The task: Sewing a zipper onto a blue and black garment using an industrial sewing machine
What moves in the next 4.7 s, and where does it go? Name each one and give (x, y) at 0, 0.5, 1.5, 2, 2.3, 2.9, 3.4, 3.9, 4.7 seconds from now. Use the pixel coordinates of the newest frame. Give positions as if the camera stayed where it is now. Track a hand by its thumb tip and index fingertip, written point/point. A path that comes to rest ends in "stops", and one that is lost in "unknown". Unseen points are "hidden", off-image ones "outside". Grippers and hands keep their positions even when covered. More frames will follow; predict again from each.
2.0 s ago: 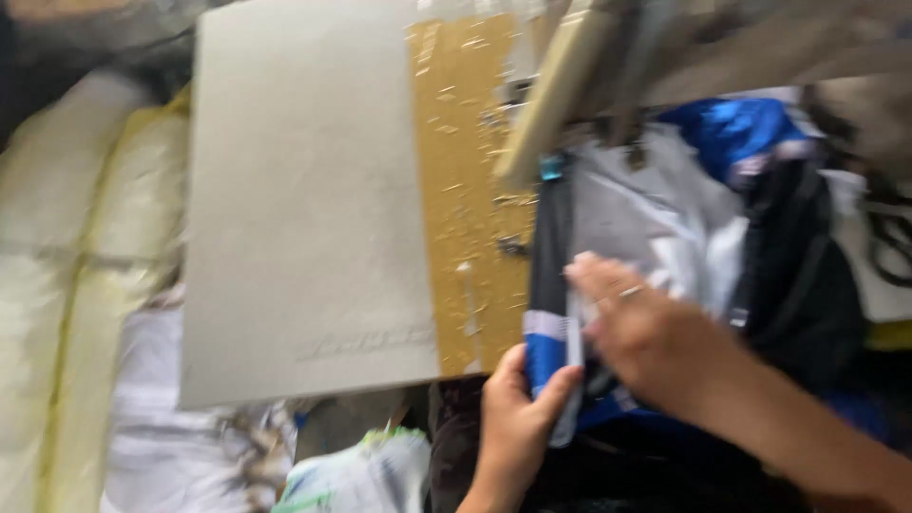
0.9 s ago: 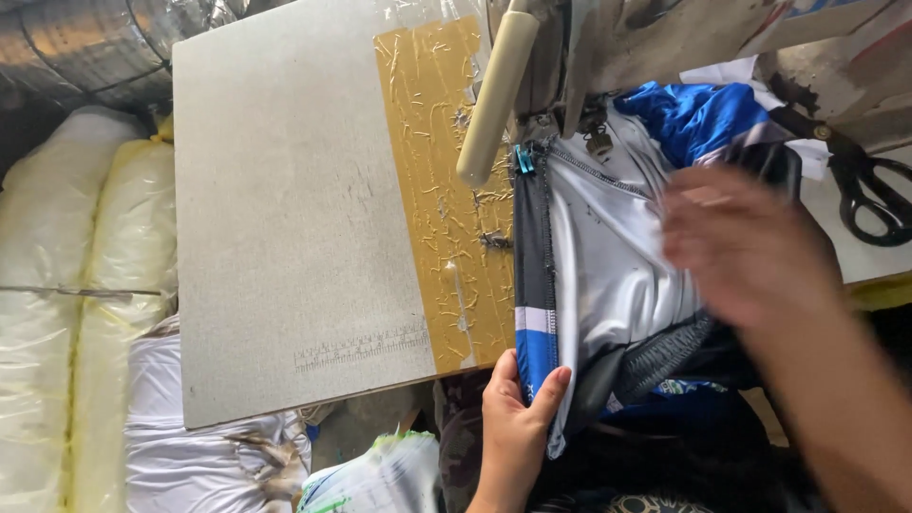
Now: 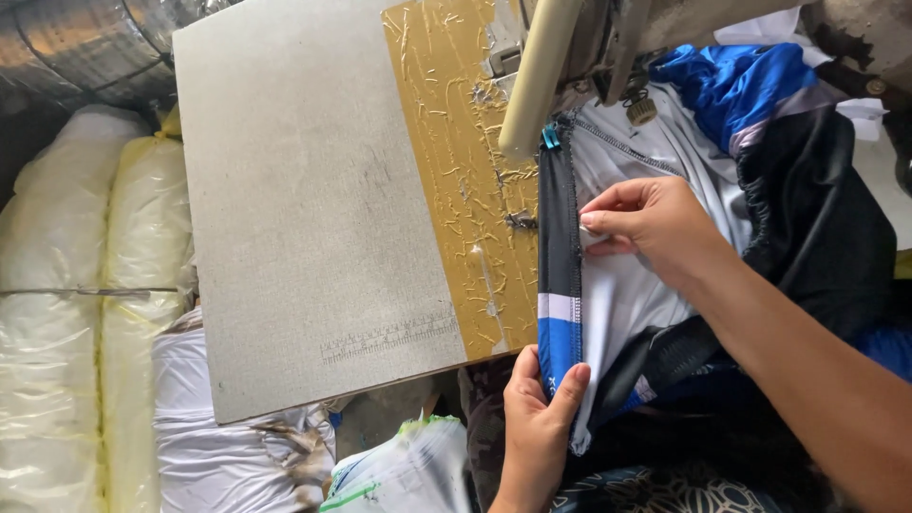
blue, black and white garment: (698, 278) (698, 282) (691, 284) (689, 289) (688, 292) (688, 295) (692, 304) stops
small metal razor blade: (586, 228) (583, 249) (589, 271) stops
left hand: (582, 364)/(566, 371) (584, 369)/(563, 381) (585, 380)/(565, 397) (584, 381)/(565, 399) (584, 383)/(569, 395) (583, 381)/(568, 396) (576, 376)/(570, 354) stops
right hand: (581, 219)/(582, 218) (580, 242)/(580, 245) (581, 263)/(576, 267) (581, 265)/(576, 268) (580, 265)/(575, 271) (578, 263)/(575, 268) (579, 266)/(581, 274) stops

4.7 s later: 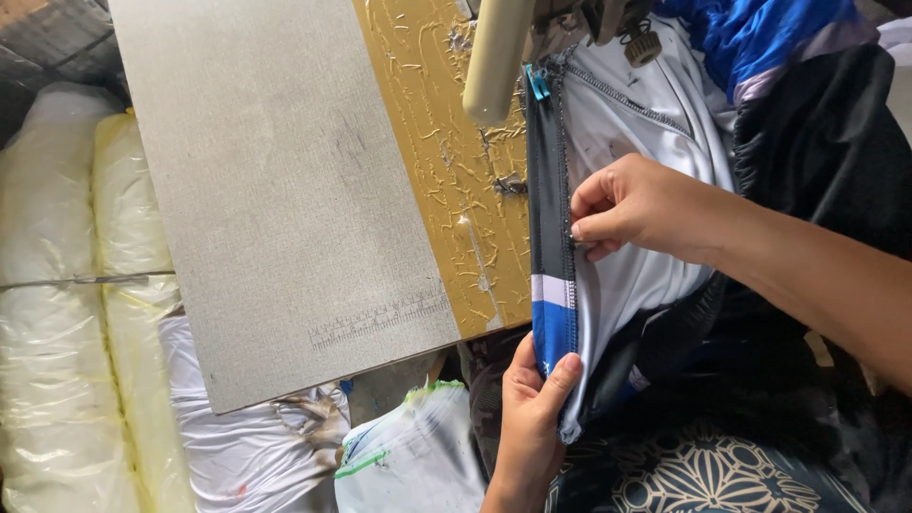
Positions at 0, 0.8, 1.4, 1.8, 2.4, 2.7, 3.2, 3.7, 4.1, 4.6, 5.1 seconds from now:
blue, black and white garment: (698, 271) (694, 274) (689, 281) (683, 266) (690, 256) (696, 252) (701, 222) (712, 226) (702, 228) (711, 239) (719, 236)
small metal razor blade: (579, 242) (580, 258) (571, 243) (588, 233) (618, 216) (603, 200) (579, 176) (579, 207) (577, 209) (595, 192) (586, 204)
left hand: (575, 355)/(572, 327) (574, 359)/(572, 330) (518, 342)/(561, 331) (516, 345)/(566, 339) (524, 346)/(557, 332) (530, 347)/(557, 337) (534, 347)/(559, 339) (545, 354)/(560, 342) stops
right hand: (570, 235)/(574, 247) (576, 252)/(586, 266) (576, 239)/(577, 250) (567, 238)/(582, 243) (624, 206)/(613, 219) (672, 220)/(643, 218) (582, 194)/(617, 161) (582, 210)/(579, 202) (581, 223)/(573, 201) (602, 203)/(599, 190) (587, 201)/(589, 205)

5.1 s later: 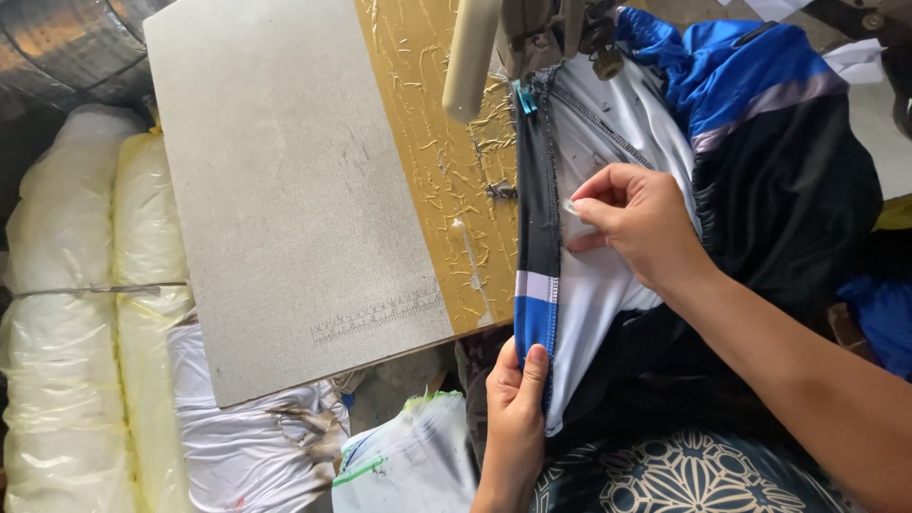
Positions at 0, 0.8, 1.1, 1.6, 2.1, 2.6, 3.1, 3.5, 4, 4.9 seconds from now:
blue, black and white garment: (694, 235) (678, 276) (680, 276) (680, 278) (679, 286) (678, 283) (678, 299) (676, 300) (669, 288) (698, 235)
small metal razor blade: (571, 207) (571, 256) (572, 261) (569, 265) (567, 275) (569, 261) (570, 274) (568, 284) (578, 265) (562, 211)
right hand: (572, 204)/(574, 207) (567, 251)/(567, 252) (570, 255)/(566, 261) (569, 257)/(567, 269) (574, 266)/(577, 276) (572, 256)/(569, 268) (571, 267)/(568, 273) (570, 277)/(568, 286) (589, 254)/(577, 267) (559, 208)/(554, 211)

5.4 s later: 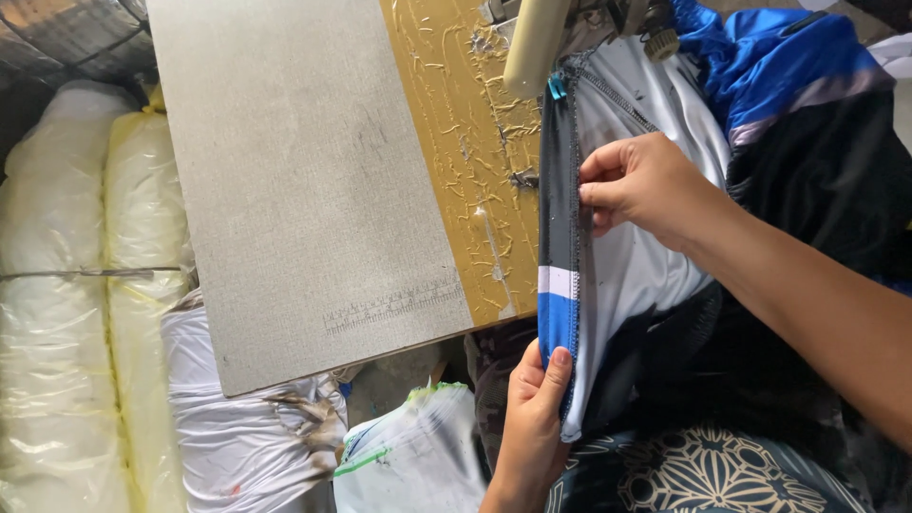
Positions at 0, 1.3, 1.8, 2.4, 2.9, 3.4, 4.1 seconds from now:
blue, black and white garment: (705, 256) (693, 268) (695, 270) (689, 265) (693, 268) (693, 255) (711, 217)
small metal razor blade: (583, 204) hidden hidden (581, 227) (583, 223) (612, 179) (577, 164)
left hand: (564, 349)/(581, 349) (563, 353)/(570, 365) (563, 353)/(572, 366) (559, 356)/(572, 354) (561, 359)/(575, 361) (549, 331)/(532, 313) (505, 304)/(521, 304)
right hand: (576, 197)/(565, 199) (572, 230)/(555, 238) (577, 225)/(556, 235) (578, 228)/(569, 244) (589, 221)/(572, 226) (633, 169)/(584, 167) (578, 170)/(570, 176)

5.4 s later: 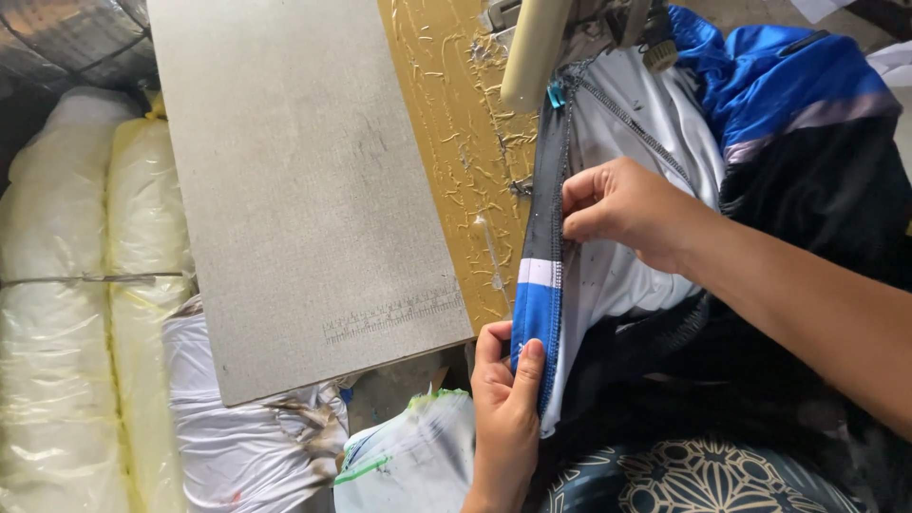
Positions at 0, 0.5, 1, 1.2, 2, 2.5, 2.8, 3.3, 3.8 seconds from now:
blue, black and white garment: (698, 264) (691, 244) (676, 237) (676, 238) (684, 241) (681, 235) stops
small metal razor blade: hidden hidden hidden hidden hidden (579, 287) (580, 288) (584, 304) (590, 316)
left hand: (534, 342)/(525, 337) (538, 348)/(529, 343) (543, 357)/(539, 349) (543, 358)/(542, 348) (553, 368)/(553, 373) (574, 381)/(564, 387) (575, 383)/(569, 382) (578, 385)/(572, 386) (582, 386)/(576, 384)
right hand: (569, 235)/(556, 234) (566, 260)/(541, 257) (560, 252)/(534, 239) (565, 266)/(533, 258) (568, 266)/(539, 265) (576, 284)/(574, 286) (577, 288)/(578, 292) (582, 304)/(577, 309) (588, 312)/(582, 318)

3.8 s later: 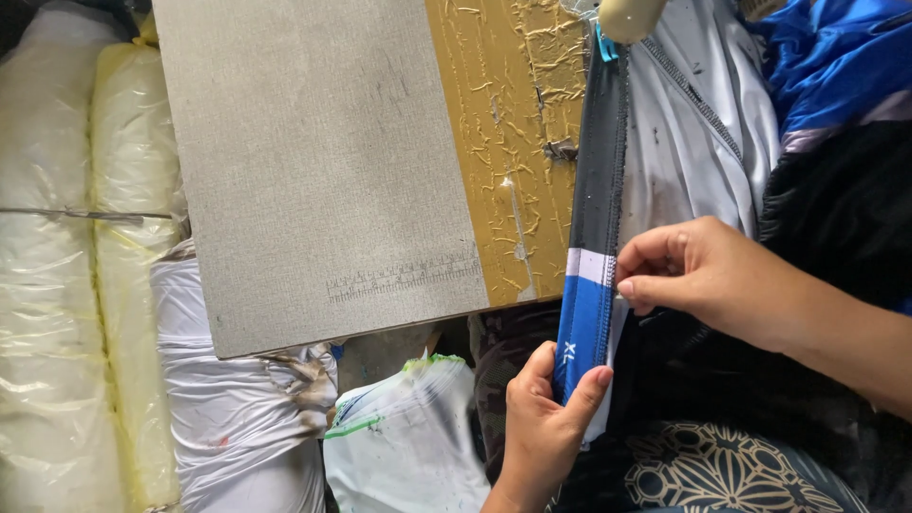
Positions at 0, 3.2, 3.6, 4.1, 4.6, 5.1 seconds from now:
blue, black and white garment: (738, 214) (697, 230) (746, 216) (748, 234) (735, 243) (720, 232)
small metal razor blade: (620, 295) hidden (625, 206) (617, 211) hidden hidden
left hand: (606, 368)/(597, 365) (501, 331)/(508, 316) (541, 339)/(544, 357) (564, 355)/(555, 376) (557, 365)/(549, 389) (557, 369)/(546, 396)
right hand: (618, 291)/(610, 297) (664, 216)/(635, 216) (637, 213)/(630, 215) (621, 212)/(621, 210) (585, 250)/(563, 232) (584, 258)/(566, 242)

